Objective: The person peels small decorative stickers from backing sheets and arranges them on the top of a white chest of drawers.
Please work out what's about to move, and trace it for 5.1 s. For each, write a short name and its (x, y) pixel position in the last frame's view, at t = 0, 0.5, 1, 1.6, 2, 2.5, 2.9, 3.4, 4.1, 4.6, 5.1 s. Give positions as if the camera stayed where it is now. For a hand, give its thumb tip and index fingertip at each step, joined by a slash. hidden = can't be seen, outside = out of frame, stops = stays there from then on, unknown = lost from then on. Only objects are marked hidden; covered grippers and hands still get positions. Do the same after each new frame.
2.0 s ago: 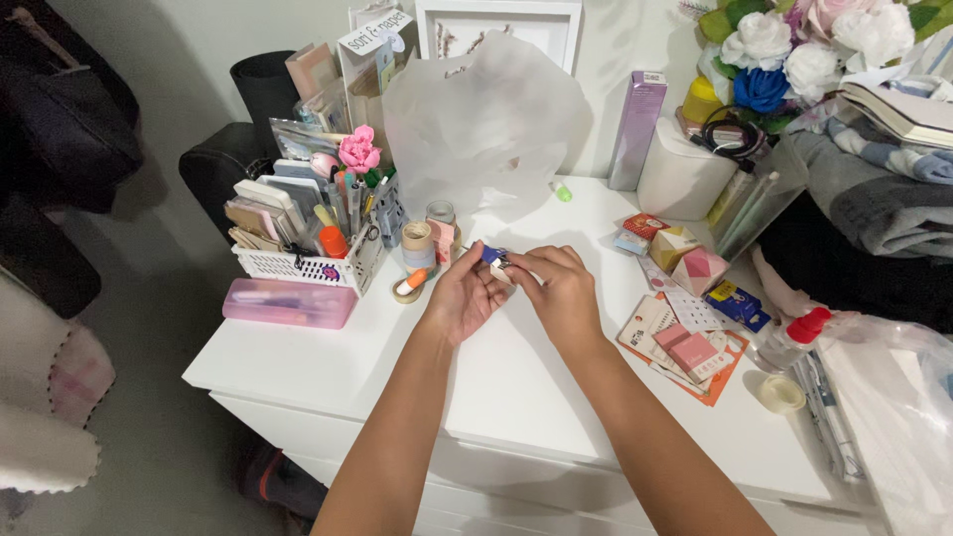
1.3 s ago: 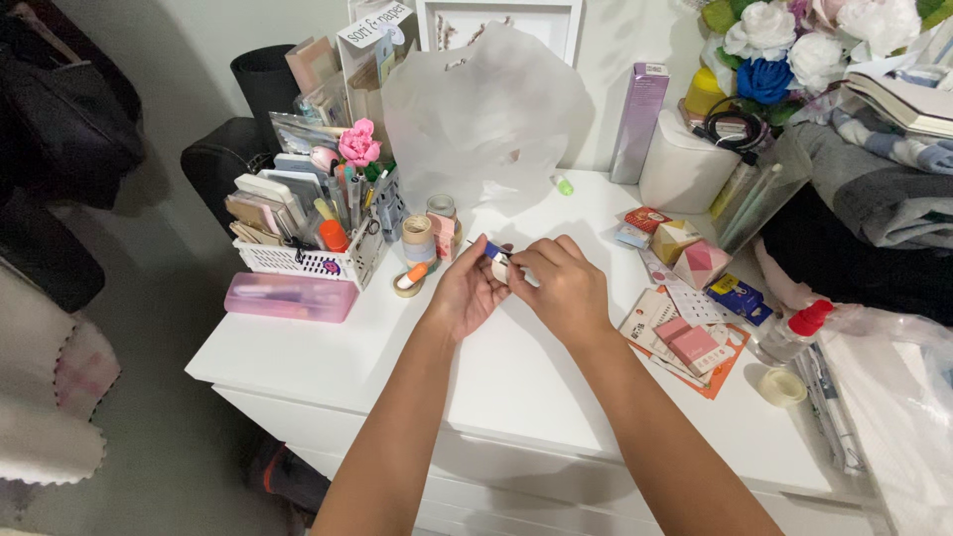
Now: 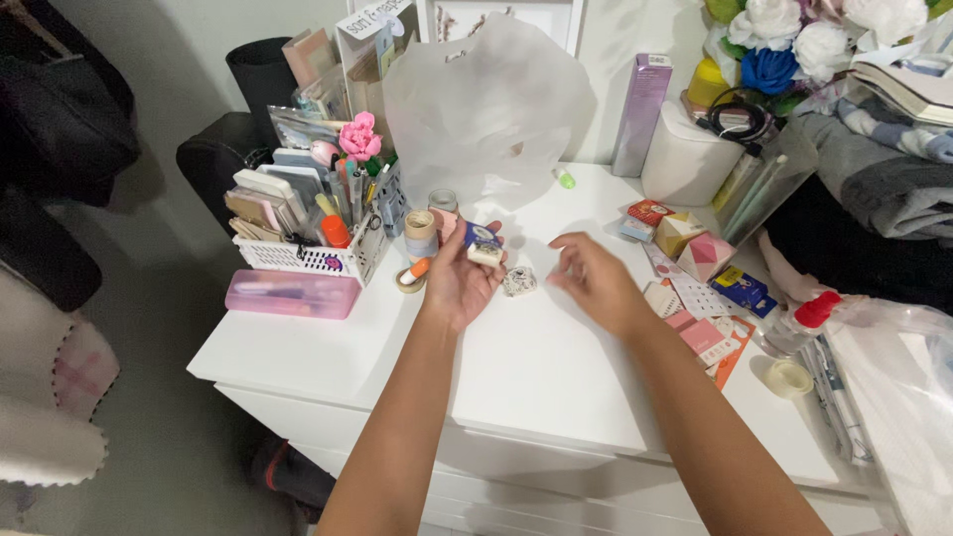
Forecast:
small blue sticker box: (482, 244) (516, 246) (486, 234) (505, 236) (509, 237) (504, 235) (477, 226) (502, 233) (505, 234) (514, 238) (502, 236)
left hand: (460, 219)/(496, 225) (521, 251)/(508, 220) (461, 224)/(473, 217) (486, 228)/(511, 232) (494, 231)/(513, 231) (495, 230)/(512, 226) (452, 215)/(491, 212) (490, 226)/(513, 225) (483, 227)/(514, 231) (485, 230)/(513, 233) (472, 221)/(499, 217)
right hand: (548, 282)/(554, 252) (553, 268)/(552, 254) (551, 263)/(549, 252) (518, 275)/(516, 252) (519, 277)/(525, 256) (522, 283)/(518, 259) (534, 273)/(521, 255) (530, 278)/(515, 254) (524, 279)/(514, 260) (523, 277)/(529, 269) (539, 281)/(537, 277)

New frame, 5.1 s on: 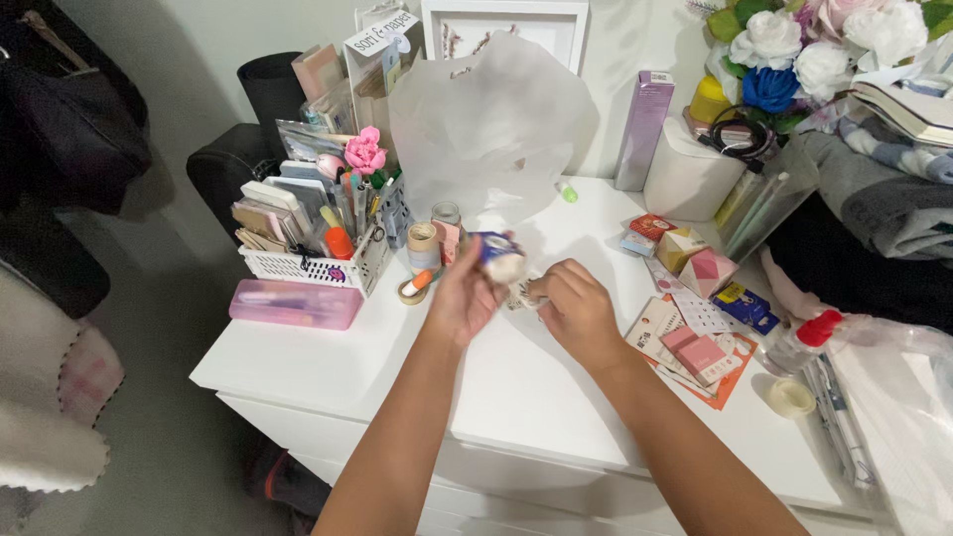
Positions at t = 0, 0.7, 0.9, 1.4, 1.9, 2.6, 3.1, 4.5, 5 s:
small blue sticker box: (500, 256) (494, 241) (505, 236) (611, 247) stops
floral die-cut sticker: hidden (562, 260) (583, 261) (575, 250) (549, 253) (507, 263) stops
left hand: (474, 235)/(500, 231) (481, 245)/(481, 239) (496, 244)/(489, 239) (543, 243)/(545, 245) (538, 262)/(530, 259) (498, 261)/(495, 253) (498, 263)/(508, 259) (518, 255)/(527, 253) (532, 268)/(535, 251)
right hand: (539, 297)/(537, 293) (578, 283)/(551, 255) (566, 266)/(565, 249) (584, 252)/(589, 234) (557, 268)/(563, 247) (544, 290)/(544, 274) (538, 306)/(546, 297) (555, 268)/(558, 264) (571, 259)/(570, 245)

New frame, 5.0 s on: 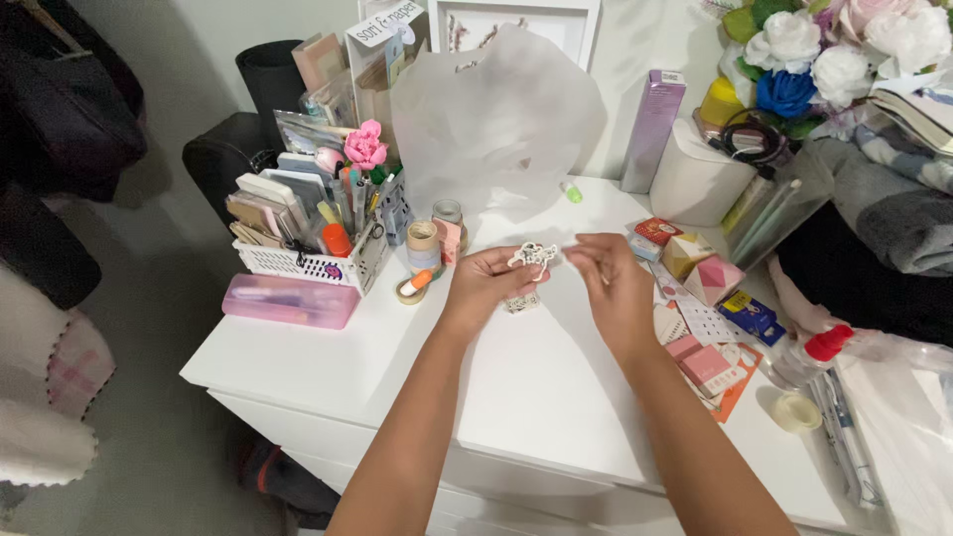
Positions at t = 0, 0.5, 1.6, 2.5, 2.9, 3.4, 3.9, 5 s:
stack of black-and-white stickers: (521, 301) (521, 301) hidden (522, 292) (527, 298) (516, 302) (512, 314) (458, 290)
bouquet die-cut sticker: (533, 258) (506, 251) (586, 268) stops
left hand: (534, 269)/(537, 252) (502, 251)/(506, 249) (572, 264)/(576, 261) (477, 267)/(485, 282) (495, 267)/(494, 252) (515, 288)/(529, 281) (514, 308)/(528, 296) (453, 292)/(454, 270)
right hand: (574, 261)/(574, 247) (556, 266)/(554, 264) (611, 246)/(602, 232) (507, 309)/(522, 279) (511, 305)/(526, 274) (523, 298)/(521, 274) (524, 291)/(520, 285) (494, 289)/(489, 282)

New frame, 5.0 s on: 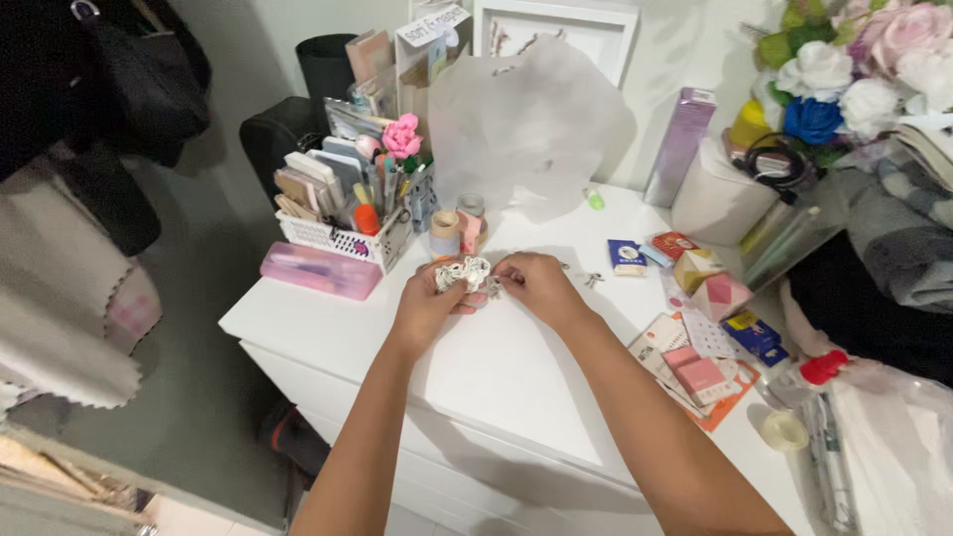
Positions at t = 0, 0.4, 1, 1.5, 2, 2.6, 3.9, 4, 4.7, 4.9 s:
stack of black-and-white stickers: (465, 275) (465, 275) (462, 277) (448, 267) (461, 272) (483, 283) (478, 280) (478, 281) (466, 276) (473, 280)
floral die-cut sticker: hidden hidden (501, 270) (498, 288) hidden hidden hidden (524, 300) stops
left hand: (464, 282)/(469, 262) (471, 283)/(476, 263) (473, 282)/(473, 265) (457, 271)/(461, 262) (477, 278)/(480, 266) (493, 288)/(497, 275) (496, 284)/(501, 273) (495, 286)/(499, 275) (486, 279)/(489, 268) (493, 287)/(494, 277)
right hand: (504, 284)/(500, 277) (496, 269)/(495, 261) (513, 253)/(509, 250) (499, 279)/(499, 272) (485, 277)/(483, 265) (512, 282)/(508, 267) (510, 278)/(506, 268) (515, 276)/(512, 267) (519, 292)/(521, 261) (504, 280)/(500, 263)

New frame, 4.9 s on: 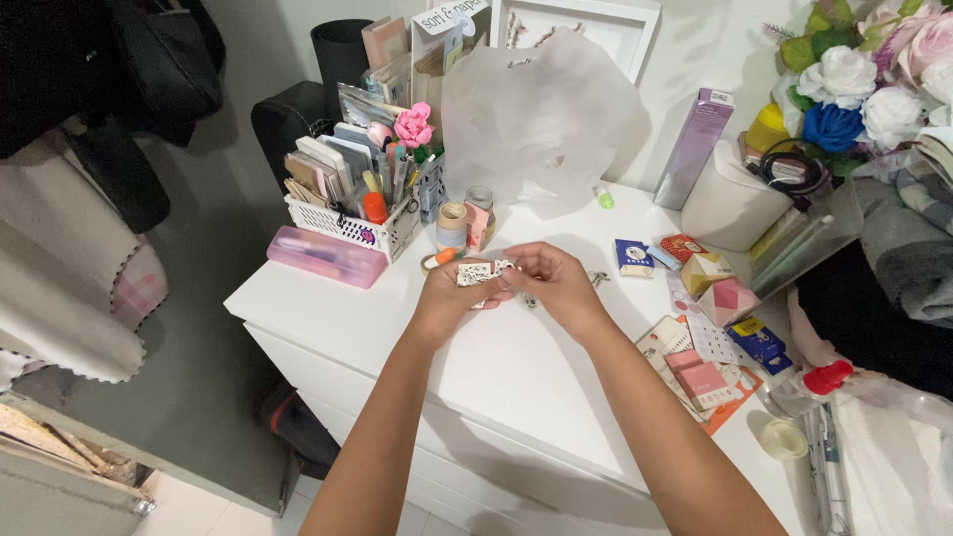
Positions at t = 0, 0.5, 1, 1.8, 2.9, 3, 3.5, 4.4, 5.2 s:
dark floral die-cut sticker: hidden hidden (511, 272) (568, 300) (569, 313) stops
bouquet die-cut sticker: hidden hidden hidden (500, 263) (536, 293) (565, 275) (604, 274) hidden hidden
left hand: (500, 281)/(501, 271) (489, 269)/(497, 264) (492, 268)/(500, 262) (486, 266)/(484, 255) (514, 299)/(515, 282) (508, 292)/(508, 279) (504, 286)/(504, 273) (475, 260)/(484, 256) (470, 266)/(483, 251)
right hand: (512, 275)/(507, 258) (546, 249)/(539, 245) (524, 275)/(520, 283) (574, 302)/(568, 283) (548, 305)/(532, 275) (579, 290)/(557, 263) (609, 267)/(615, 258) (483, 294)/(495, 278) (555, 262)/(559, 261)

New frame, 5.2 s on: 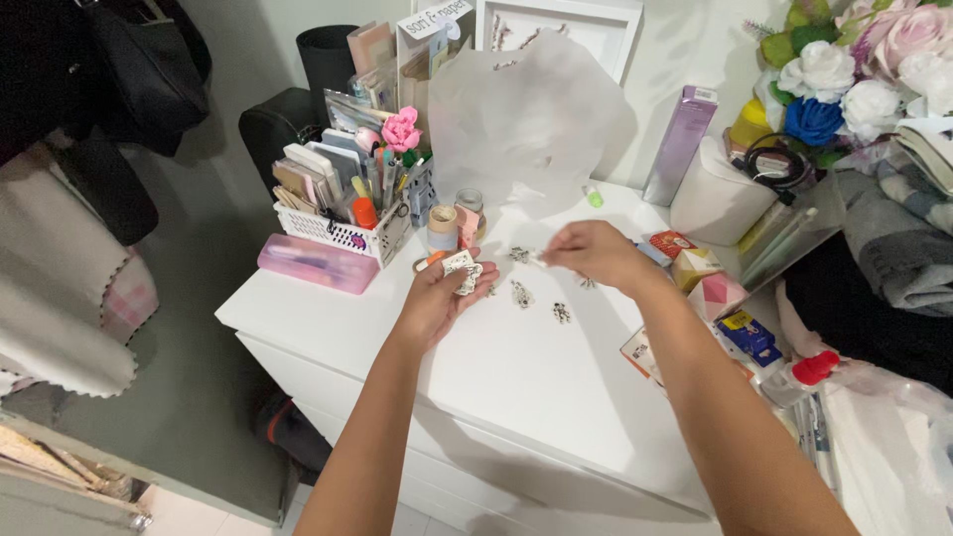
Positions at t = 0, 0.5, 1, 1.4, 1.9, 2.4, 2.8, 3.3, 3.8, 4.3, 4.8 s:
stack of black-and-white stickers: (462, 271) (463, 272) (463, 272) (462, 273) (470, 272) (460, 266) (433, 264) (435, 293) (408, 292) stops
narrow sprig sticker: (538, 261) (546, 271) (544, 270) (558, 289) stops
small leafy sticker: hidden hidden hidden hidden (489, 280) (540, 258) (473, 319) (469, 320) (469, 320) (469, 320) hidden
left hand: (465, 269)/(478, 253) (465, 271)/(480, 253) (464, 268)/(478, 252) (458, 267)/(476, 250) (481, 280)/(493, 256) (471, 270)/(479, 252) (443, 264)/(443, 244) (452, 300)/(454, 278) (425, 292)/(425, 273) (422, 292)/(423, 273) (415, 301)/(416, 269)
right hand: (548, 263)/(553, 262) (553, 265)/(554, 271) (553, 272)/(551, 268) (559, 253)/(560, 255) (502, 274)/(504, 269) (555, 261)/(553, 259) (488, 319)/(494, 314) (455, 294)/(462, 287) (472, 308)/(473, 303) (478, 328)/(477, 322) (464, 314)/(453, 310)

